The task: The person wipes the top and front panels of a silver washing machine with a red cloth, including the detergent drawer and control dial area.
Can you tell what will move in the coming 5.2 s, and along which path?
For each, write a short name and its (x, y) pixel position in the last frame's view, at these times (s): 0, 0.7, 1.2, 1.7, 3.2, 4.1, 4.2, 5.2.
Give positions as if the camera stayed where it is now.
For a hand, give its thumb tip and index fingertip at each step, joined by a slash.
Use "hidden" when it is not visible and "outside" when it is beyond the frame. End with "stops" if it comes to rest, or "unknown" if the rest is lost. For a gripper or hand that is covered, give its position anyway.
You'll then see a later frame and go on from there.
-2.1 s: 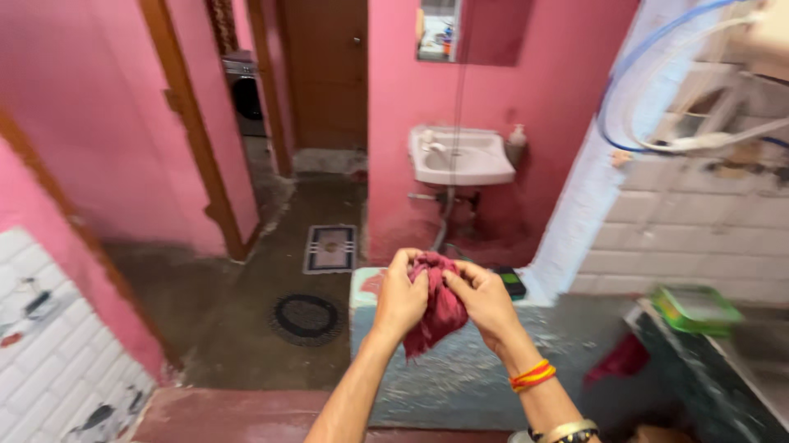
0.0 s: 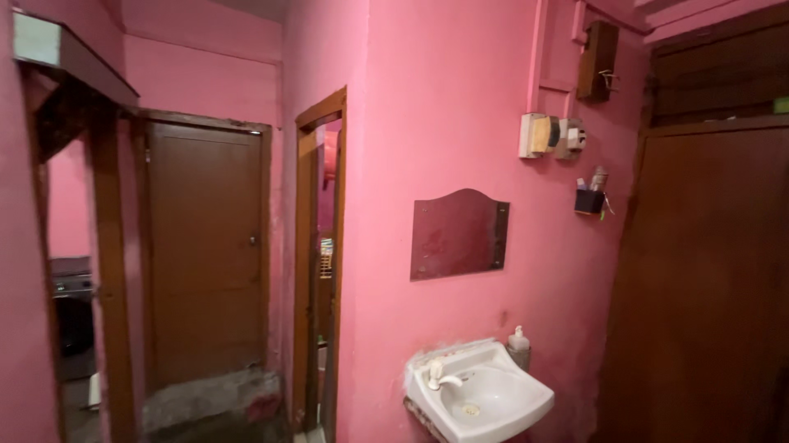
red cloth: hidden (374, 363) (340, 314) (297, 293) (133, 271) (51, 266) (36, 263) outside
left hand: (385, 422)/(381, 417) (366, 350)/(365, 347) (338, 300)/(333, 300) (288, 285)/(289, 286) (133, 266)/(127, 263) (34, 259)/(42, 259) (19, 258)/(28, 259) outside

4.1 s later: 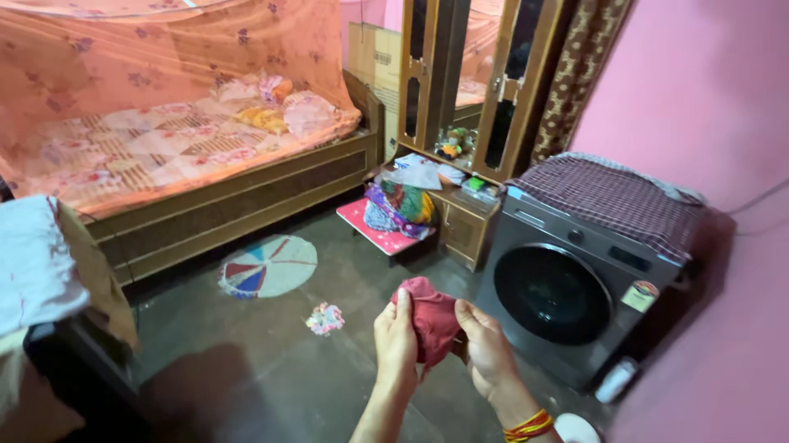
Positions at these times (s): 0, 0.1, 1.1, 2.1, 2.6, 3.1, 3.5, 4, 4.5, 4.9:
red cloth: (430, 320) (412, 280) (370, 149) (485, 152) (559, 215) (565, 206) (572, 189) (523, 166) (485, 149) (459, 137)
maroon checkered cover with light blue underlayer: (610, 201) (610, 201) (610, 201) (610, 201) (584, 197) (592, 202) (581, 195) (578, 183) (504, 133) (443, 139)
left hand: (401, 290)/(421, 289) (386, 254)/(405, 256) (356, 136)/(364, 142) (469, 124)/(471, 128) (535, 169)/(531, 168) (556, 170)/(548, 179) (564, 126)/(575, 125) (544, 111)/(554, 111) (471, 102)/(475, 103) (405, 114)/(406, 115)
right hand: (462, 301)/(441, 302) (438, 265)/(420, 265) (377, 141)/(372, 137) (494, 148)/(493, 141) (575, 210)/(575, 209) (584, 199)/(579, 200) (594, 178)/(593, 180) (577, 175)/(593, 183) unknown

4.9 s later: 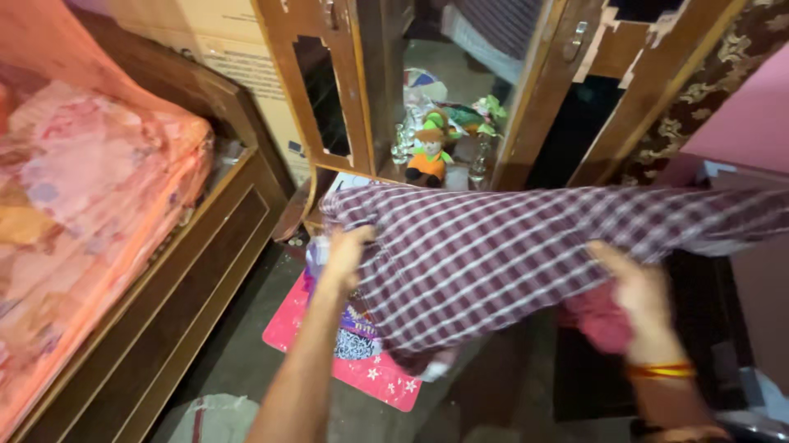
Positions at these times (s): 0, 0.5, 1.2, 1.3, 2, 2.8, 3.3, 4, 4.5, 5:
red cloth: (600, 315) (465, 397) (725, 402) (753, 398) outside (774, 221) outside outside outside outside
maroon checkered cover with light blue underlayer: (499, 258) (363, 312) hidden hidden hidden hidden hidden hidden hidden hidden
left hand: (376, 235)/(378, 229) (330, 285)/(311, 260) (724, 378)/(739, 374) (752, 366)/(770, 363) (736, 309)/(744, 298) (685, 237)/(684, 235) (775, 227)/(786, 215) (782, 203)/(767, 186) stops
right hand: (609, 250)/(605, 237) (457, 334)/(449, 350) (751, 397)/(750, 381) (782, 393)/(779, 377) (770, 355)/outside (731, 220)/(765, 212) outside outside outside outside

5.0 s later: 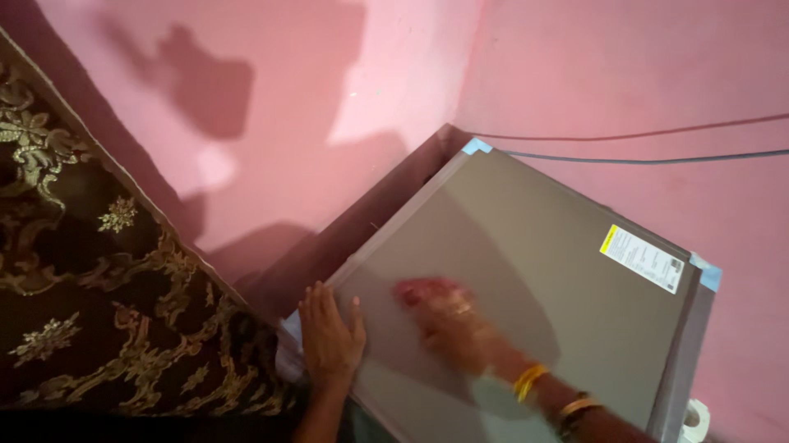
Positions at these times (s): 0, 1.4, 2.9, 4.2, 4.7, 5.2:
red cloth: (427, 294) (515, 392) (560, 415) (561, 412) (656, 269) (531, 274)
left hand: (355, 300)/(326, 285) (407, 317)/(388, 290) (424, 331)/(409, 302) (480, 392)/(444, 363) (476, 397)/(437, 369) (466, 387)/(416, 391)
right hand: (429, 334)/(417, 303) (490, 436)/(493, 388) outside/(533, 409) outside/(538, 421) (620, 304)/(614, 268) (551, 324)/(530, 306)

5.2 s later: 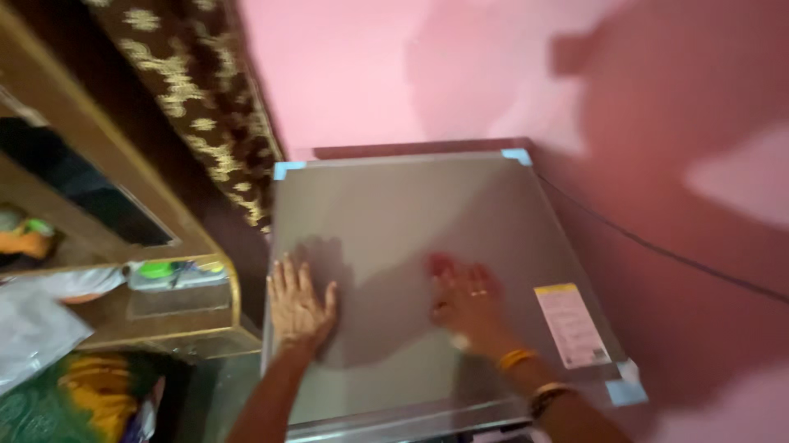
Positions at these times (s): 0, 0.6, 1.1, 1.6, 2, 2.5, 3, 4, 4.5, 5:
red cloth: (456, 273) (349, 263) (460, 197) (409, 210) (467, 234) (472, 177) (442, 177) (388, 178) (507, 179) (502, 177)
left hand: (332, 284)/(303, 259) (343, 293)/(317, 275) (352, 294)/(320, 280) (348, 294)/(318, 280) (353, 287)/(323, 273) (400, 254)/(376, 237) (406, 251)/(378, 235) stops
right hand: (441, 318)/(440, 298) (355, 295)/(336, 268) (427, 221)/(427, 196) (403, 250)/(394, 222) (442, 266)/(442, 247) (441, 199)/(445, 174) (414, 197)/(418, 174) (390, 202)/(382, 184) (497, 202)/(502, 184) (495, 203)/(496, 185)

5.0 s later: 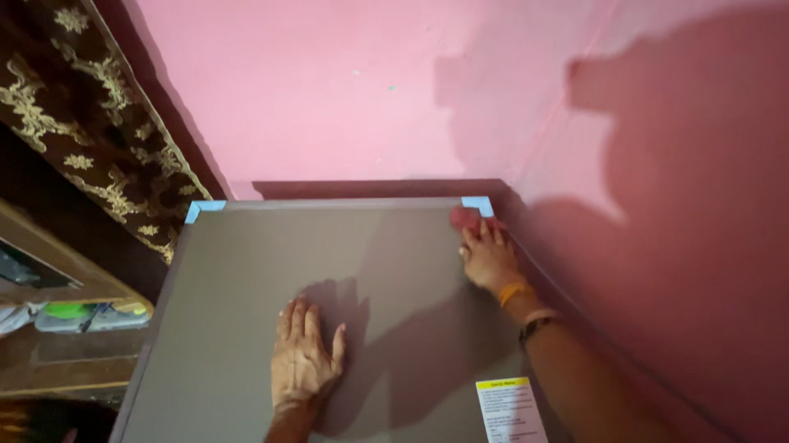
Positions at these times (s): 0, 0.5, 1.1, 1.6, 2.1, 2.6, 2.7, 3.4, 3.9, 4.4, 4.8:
red cloth: (473, 223) (473, 323) (452, 185) (432, 189) (486, 217) (505, 286) (510, 300) outside outside outside outside
left hand: (340, 326)/(312, 306) (341, 327)/(313, 305) (343, 330)/(313, 307) (337, 334)/(310, 310) (340, 328)/(314, 304) (351, 329)/(331, 299) (358, 337)/(340, 306) outside outside outside outside
right hand: (463, 253)/(466, 230) (467, 357)/(471, 327) (451, 194)/(446, 191) (432, 205)/(431, 197) (496, 234)/(500, 233) (521, 316)/(515, 308) (528, 332)/(519, 325) outside outside outside outside/(610, 438)

